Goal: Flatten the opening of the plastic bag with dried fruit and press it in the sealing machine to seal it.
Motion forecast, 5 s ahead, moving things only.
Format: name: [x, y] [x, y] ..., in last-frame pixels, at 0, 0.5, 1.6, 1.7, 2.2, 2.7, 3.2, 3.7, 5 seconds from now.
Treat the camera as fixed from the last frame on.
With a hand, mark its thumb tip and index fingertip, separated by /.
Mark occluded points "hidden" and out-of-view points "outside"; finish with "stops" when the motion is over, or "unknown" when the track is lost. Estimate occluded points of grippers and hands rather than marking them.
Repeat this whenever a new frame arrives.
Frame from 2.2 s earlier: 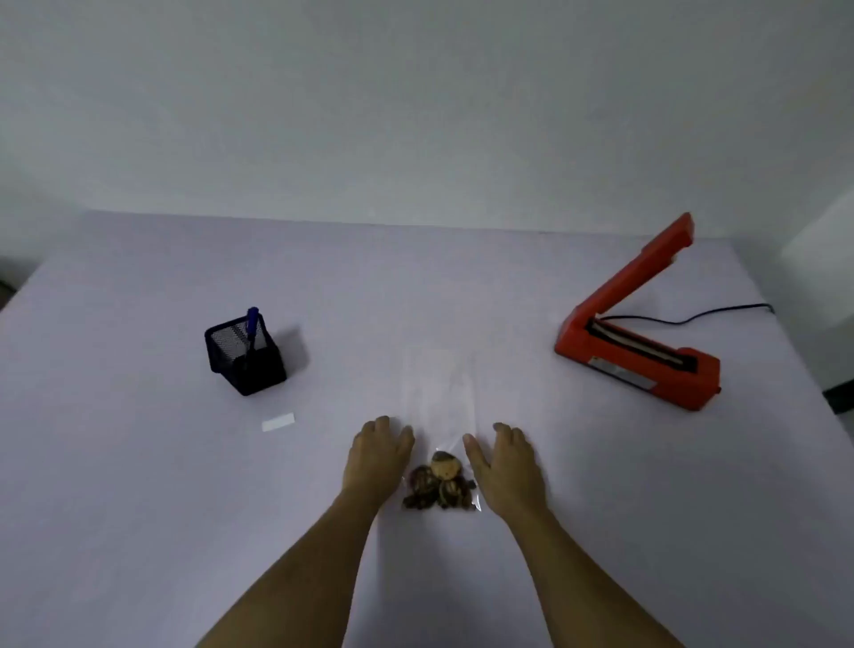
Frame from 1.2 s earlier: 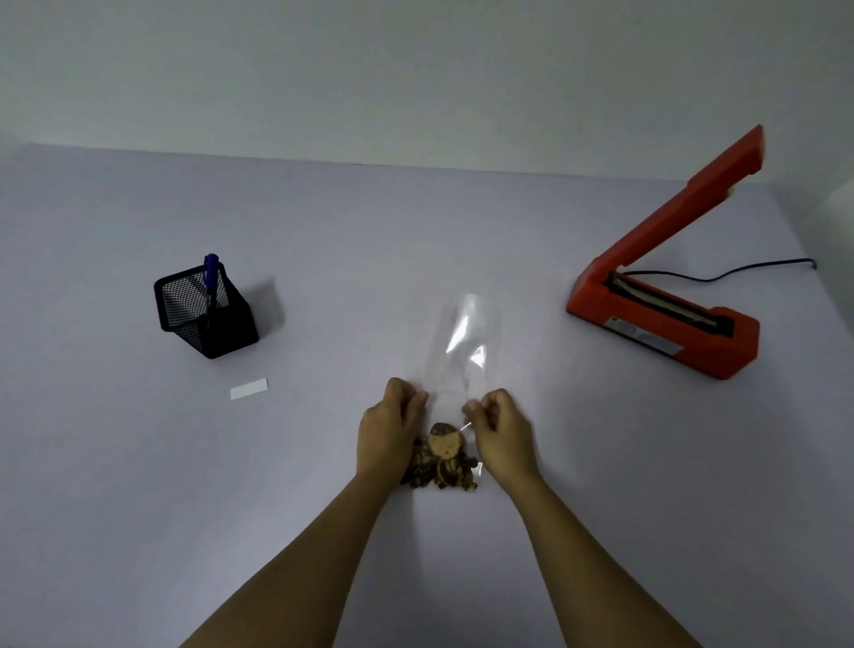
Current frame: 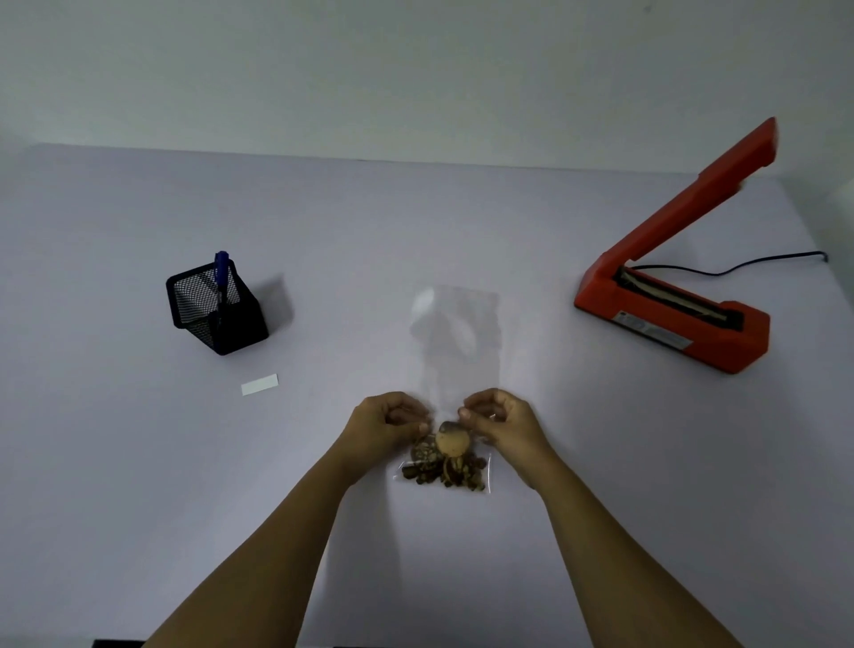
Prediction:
clear plastic bag of dried fruit: [451, 404] [441, 407] [440, 421] [441, 421] [440, 422] [438, 438] stops
left hand: [425, 430]/[427, 418] [432, 433]/[432, 429] [420, 441]/[422, 429] [418, 441]/[420, 430] [422, 424]/[427, 417] [420, 425]/[390, 378] [427, 426]/[422, 428] [403, 427]/[417, 403] [425, 442]/[424, 392]
right hand: [457, 414]/[464, 405] [447, 423]/[455, 406] [453, 433]/[454, 423] [452, 434]/[452, 424] [450, 422]/[453, 417] [450, 430]/[484, 378] [450, 422]/[445, 420] [451, 425]/[446, 399] [449, 422]/[445, 382]

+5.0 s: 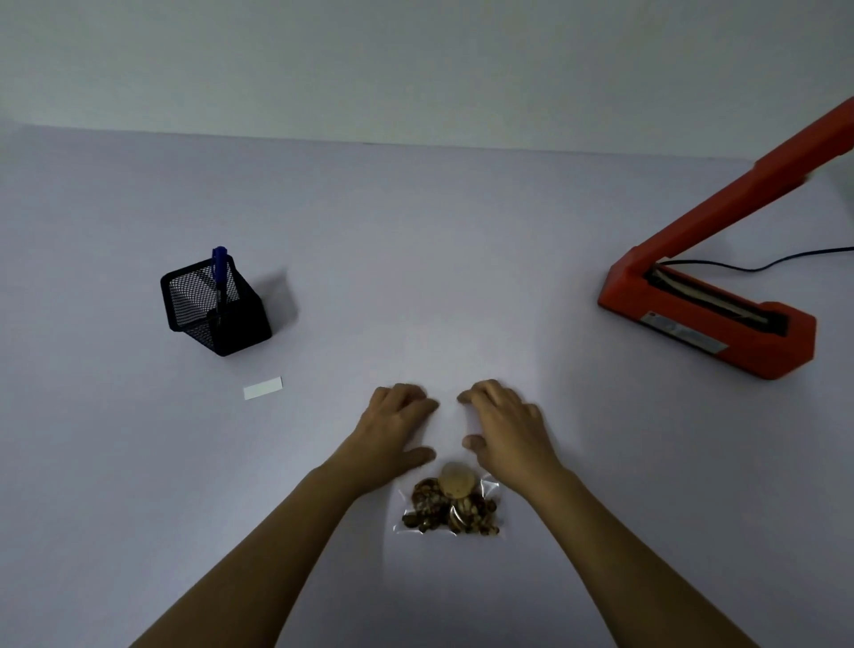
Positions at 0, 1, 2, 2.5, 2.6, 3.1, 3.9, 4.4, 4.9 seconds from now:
clear plastic bag of dried fruit: [451, 446] [448, 448] [453, 445] [474, 441] [493, 432] [648, 418] [704, 395] [703, 394] [692, 404]
left hand: [436, 451]/[435, 396] [435, 446]/[443, 398] [434, 451]/[443, 396] [463, 430]/[464, 391] [480, 422]/[482, 386] [625, 371]/[623, 352] [675, 341]/[678, 361] stops
right hand: [462, 430]/[458, 387] [463, 437]/[458, 389] [466, 445]/[480, 399] [502, 422]/[511, 395] [527, 415]/[535, 391] [686, 403]/[698, 376] [759, 376]/[772, 360] [752, 371]/[769, 357] outside

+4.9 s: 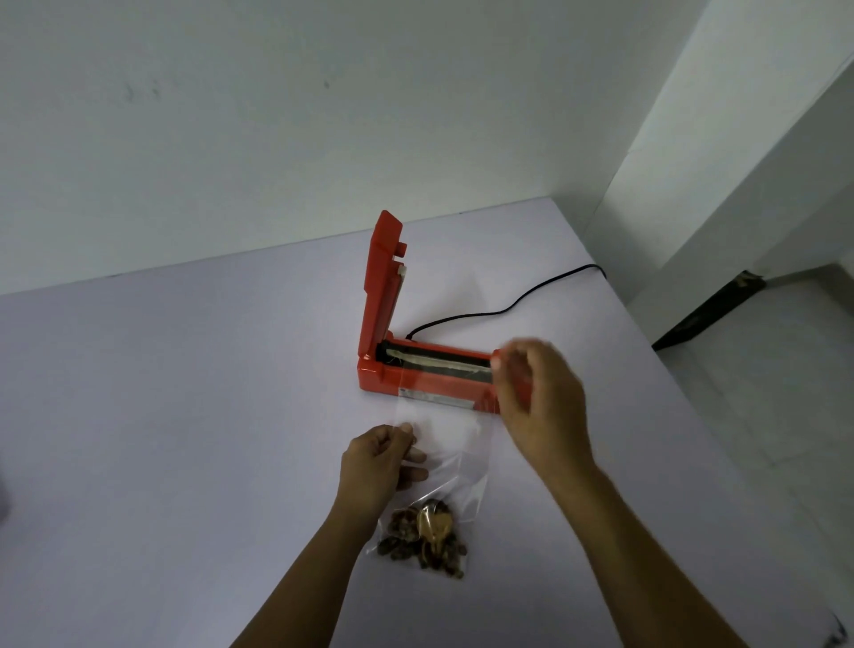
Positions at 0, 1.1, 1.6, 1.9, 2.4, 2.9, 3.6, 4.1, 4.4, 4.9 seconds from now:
red heat sealer with hinged arm: [382, 287] [442, 325] [443, 335] [442, 343] [441, 349] stops
right hand: [493, 349]/[496, 340] [478, 310]/[469, 283] [498, 333]/[491, 307] [505, 343]/[499, 307] [505, 364]/[505, 321] [502, 368]/[505, 329] stops

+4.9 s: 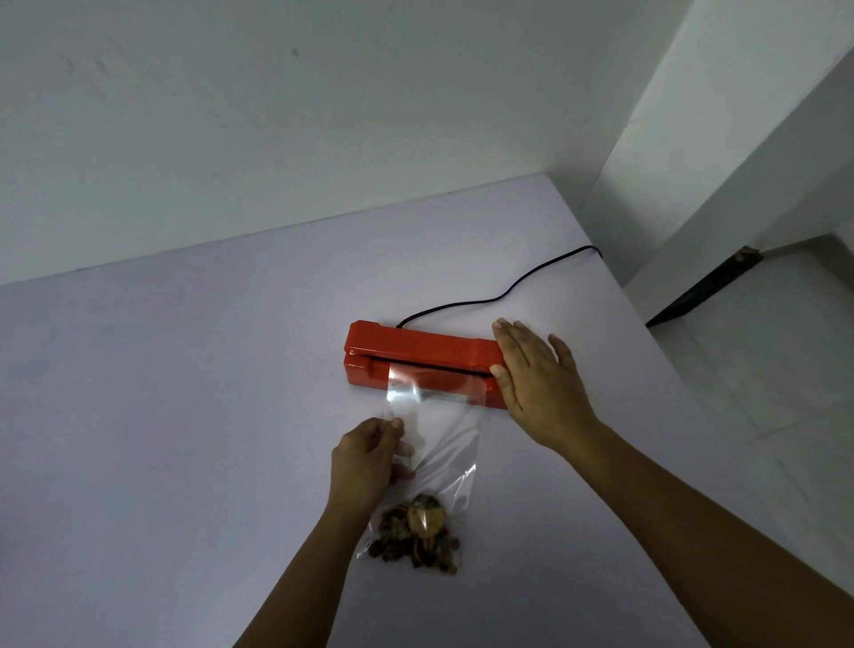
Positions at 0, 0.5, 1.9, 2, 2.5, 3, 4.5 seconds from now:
clear plastic bag of dried fruit: [427, 476] [427, 475] [427, 476] [427, 476] [427, 474] [427, 470] [429, 456]
red heat sealer with hinged arm: [431, 349] [431, 350] [434, 337] [435, 323] [270, 276] stops
left hand: [397, 419]/[408, 435] [397, 419]/[406, 436] [395, 419]/[406, 439] [395, 419]/[406, 438] [390, 418]/[399, 427] [399, 401]/[393, 354] [404, 397]/[406, 362]
right hand: [496, 358]/[502, 326] [499, 357]/[503, 326] [488, 351]/[496, 285] [474, 334]/[497, 246] [282, 214]/[302, 130] [468, 385]/[473, 406] [453, 369]/[449, 367]

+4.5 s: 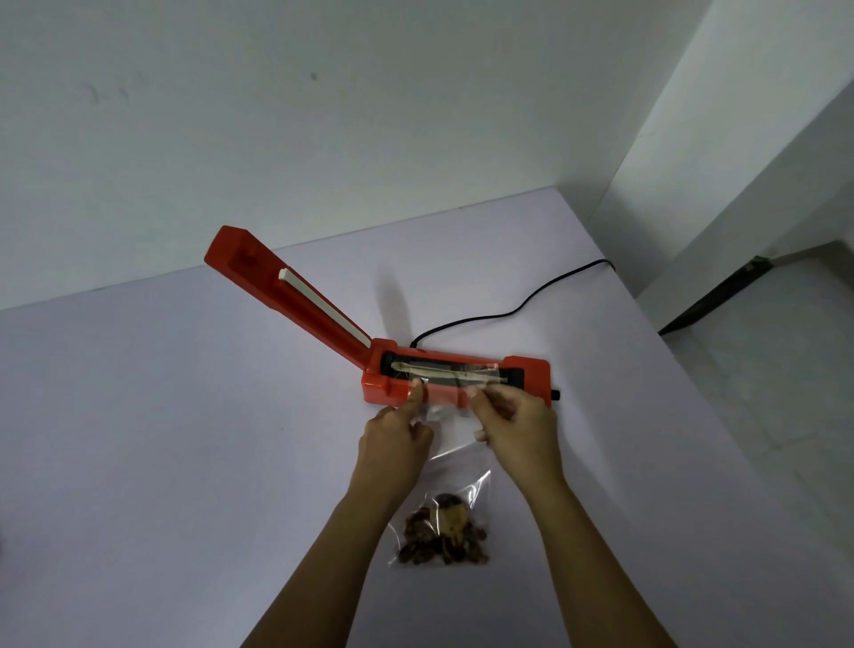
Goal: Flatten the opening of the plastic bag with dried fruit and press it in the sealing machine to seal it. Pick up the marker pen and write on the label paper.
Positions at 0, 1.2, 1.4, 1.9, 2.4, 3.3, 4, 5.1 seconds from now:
clear plastic bag of dried fruit: [450, 477] [439, 471] [438, 469] [432, 473] [328, 579] [285, 578] [155, 607] [155, 607]
left hand: [422, 417]/[423, 380] [413, 417]/[413, 379] [412, 415]/[414, 379] [380, 441]/[393, 432] [247, 549]/[260, 540] [212, 515]/[206, 505] outside outside
right hand: [472, 388]/[468, 386] [444, 393]/[442, 379] [440, 399]/[436, 386] [456, 420]/[452, 400] [336, 552]/[331, 528] [308, 529]/[329, 487] outside outside

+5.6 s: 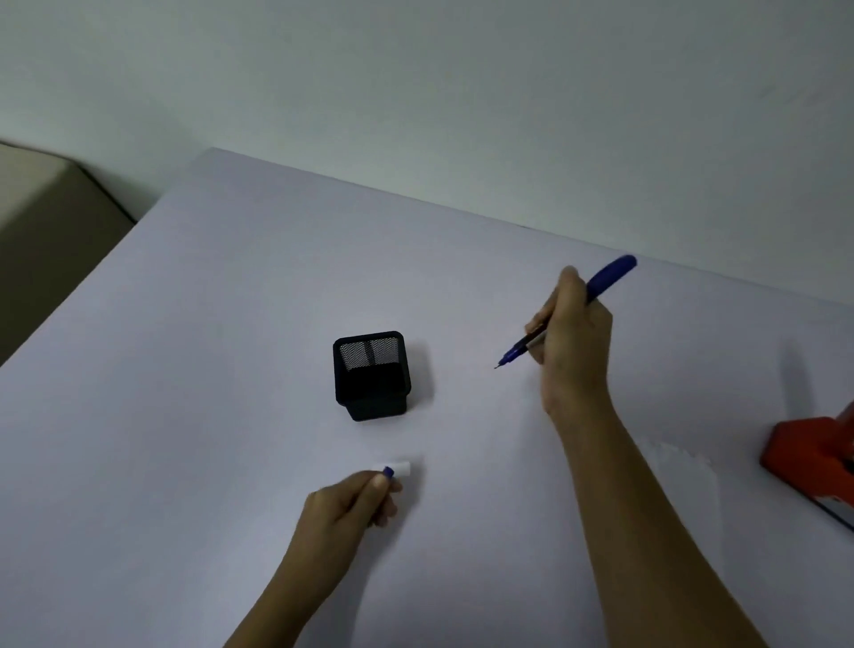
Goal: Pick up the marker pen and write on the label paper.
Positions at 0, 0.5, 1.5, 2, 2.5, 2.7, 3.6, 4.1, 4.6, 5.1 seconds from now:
blue marker pen: [566, 311] [495, 442] [454, 444] [458, 448] [450, 445] [452, 447] [459, 442] [443, 454] [434, 467] [436, 469]
small blue pen cap: [388, 473] [349, 473] [288, 472] stops
left hand: [372, 468]/[394, 486] [290, 474]/[288, 477] [381, 481]/[382, 469] [384, 476]/[374, 456] [385, 474]/[377, 470] [379, 468]/[372, 468] [377, 468]/[380, 455] [370, 463]/[363, 449] [362, 494]/[364, 471] [363, 495]/[366, 472]
right hand: [559, 277]/[533, 321] [436, 418]/[451, 448] [404, 427]/[414, 457] [406, 429]/[416, 460] [396, 426]/[407, 458] [399, 425]/[410, 459] [408, 421]/[419, 454] [397, 427]/[405, 458] [401, 444]/[409, 468] [401, 446]/[409, 469]

